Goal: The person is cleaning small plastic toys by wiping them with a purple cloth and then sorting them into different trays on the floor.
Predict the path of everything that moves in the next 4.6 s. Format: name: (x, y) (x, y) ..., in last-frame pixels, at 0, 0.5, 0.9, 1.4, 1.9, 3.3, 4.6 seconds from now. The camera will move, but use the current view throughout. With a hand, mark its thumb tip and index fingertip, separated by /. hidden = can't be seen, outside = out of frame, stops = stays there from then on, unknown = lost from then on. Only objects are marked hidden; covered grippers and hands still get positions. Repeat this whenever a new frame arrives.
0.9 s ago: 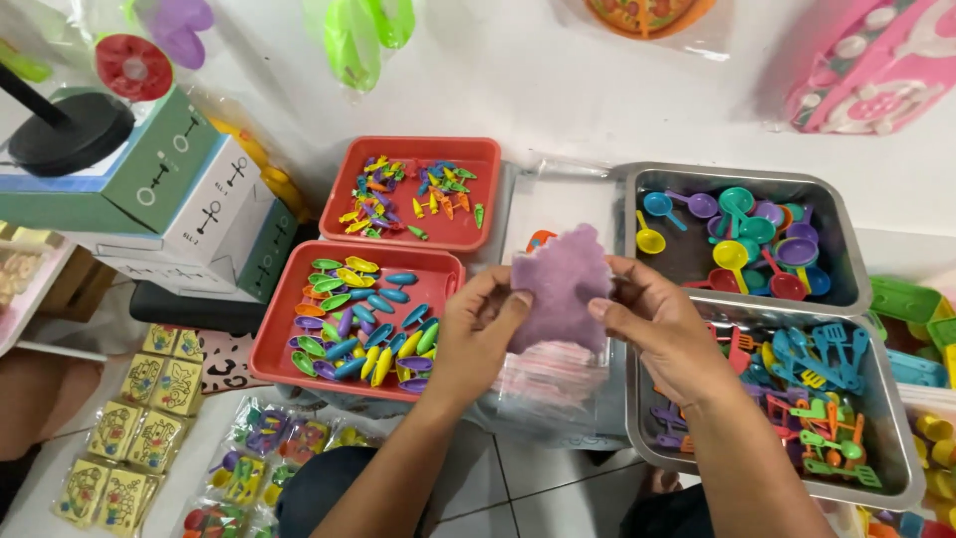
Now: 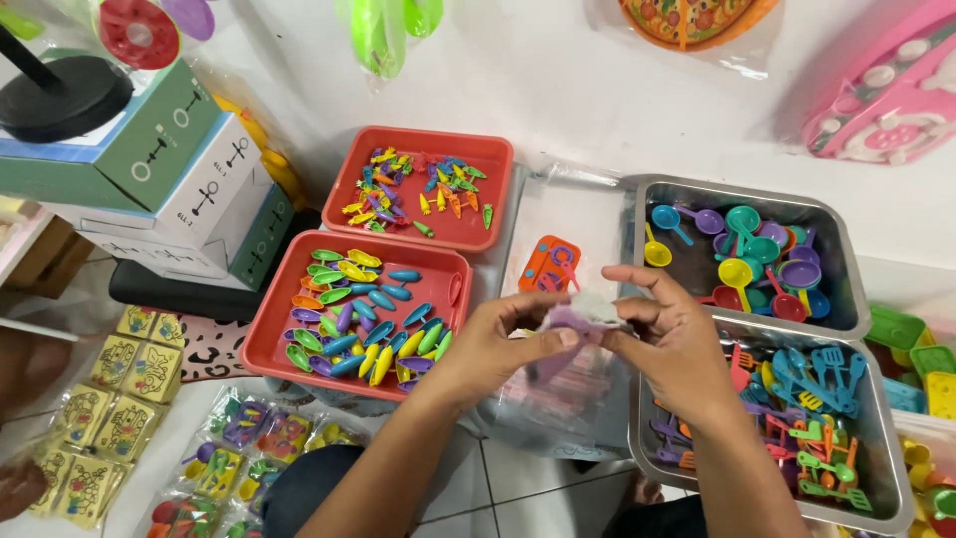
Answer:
purple cloth: (575, 329) (562, 337) (564, 336) (579, 309) (641, 240) (635, 191) (635, 191)
left hand: (577, 345)/(575, 302) (566, 322)/(547, 301) (549, 328)/(533, 303) (519, 281)/(513, 274) (489, 281)/(466, 266) (507, 322)/(514, 324) (513, 322)/(515, 319)
right hand: (591, 343)/(607, 275) (574, 359)/(578, 343) (588, 359)/(593, 341) (623, 293)/(616, 285) (647, 209)/(642, 208) (563, 321)/(559, 299) (539, 317)/(535, 296)

